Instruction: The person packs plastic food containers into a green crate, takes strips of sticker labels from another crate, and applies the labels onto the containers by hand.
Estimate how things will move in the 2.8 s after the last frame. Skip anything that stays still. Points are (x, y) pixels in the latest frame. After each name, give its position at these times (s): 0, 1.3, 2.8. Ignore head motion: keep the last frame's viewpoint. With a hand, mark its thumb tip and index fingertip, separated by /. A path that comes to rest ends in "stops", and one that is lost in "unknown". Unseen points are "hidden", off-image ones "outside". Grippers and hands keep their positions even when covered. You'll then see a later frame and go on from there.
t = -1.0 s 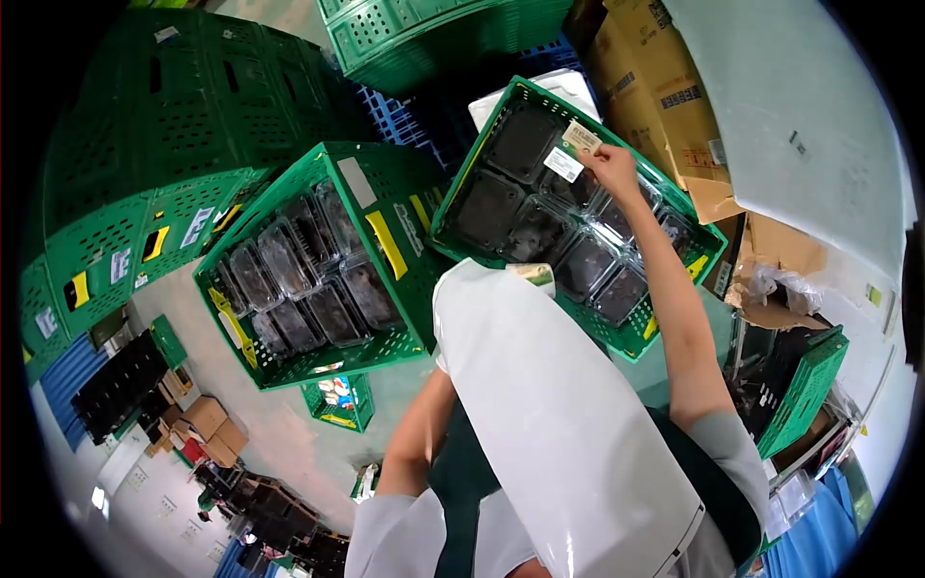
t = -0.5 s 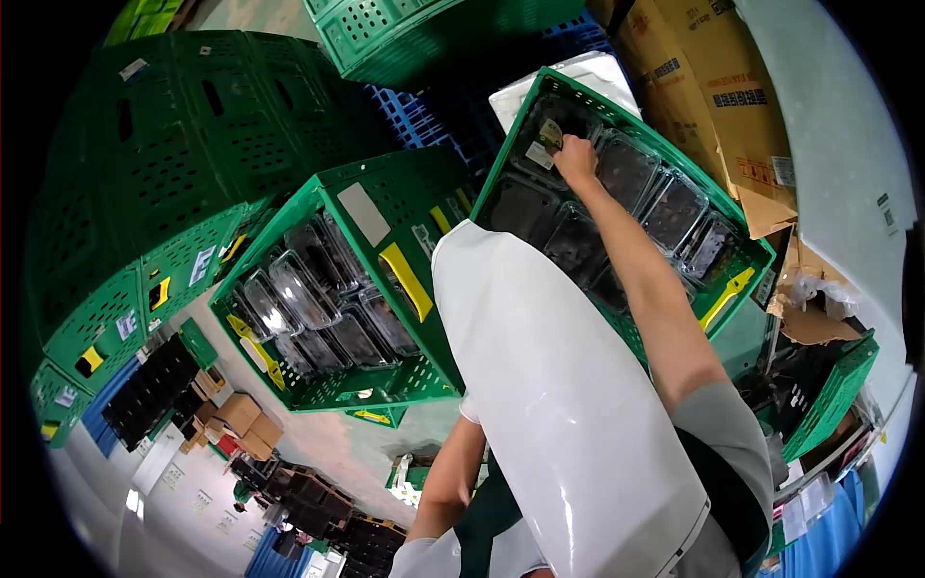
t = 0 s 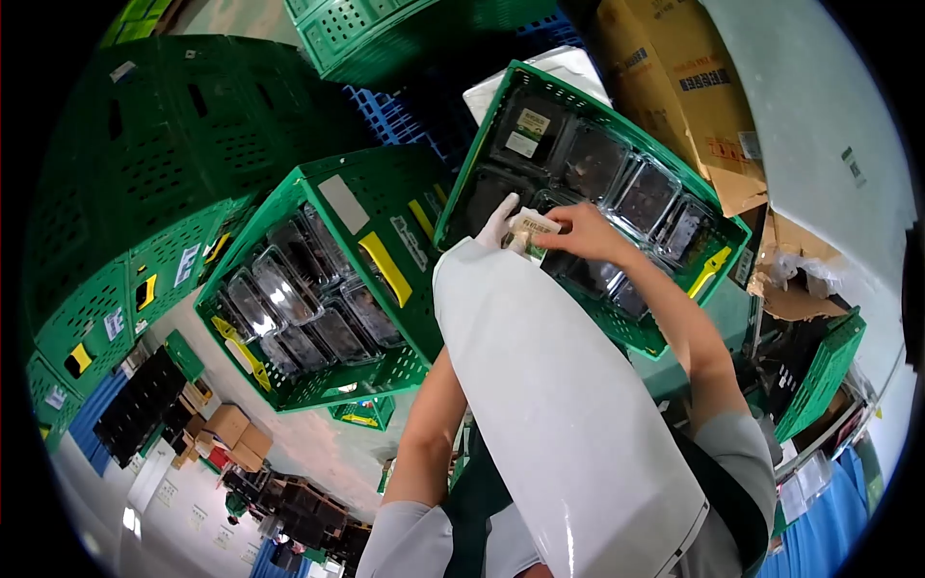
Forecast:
long white label backing strip: (564, 405) (605, 402) (601, 394)
beige, green and white sticker label: (533, 234) (604, 166) (604, 166)
beige, green and white sticker label: hidden (606, 249) (645, 203)
left hand: (527, 237)/(512, 202) (605, 238)/(604, 226) (575, 248)/(570, 251)
right hand: (539, 231)/(545, 228) (611, 246)/(615, 241) (645, 203)/(657, 193)

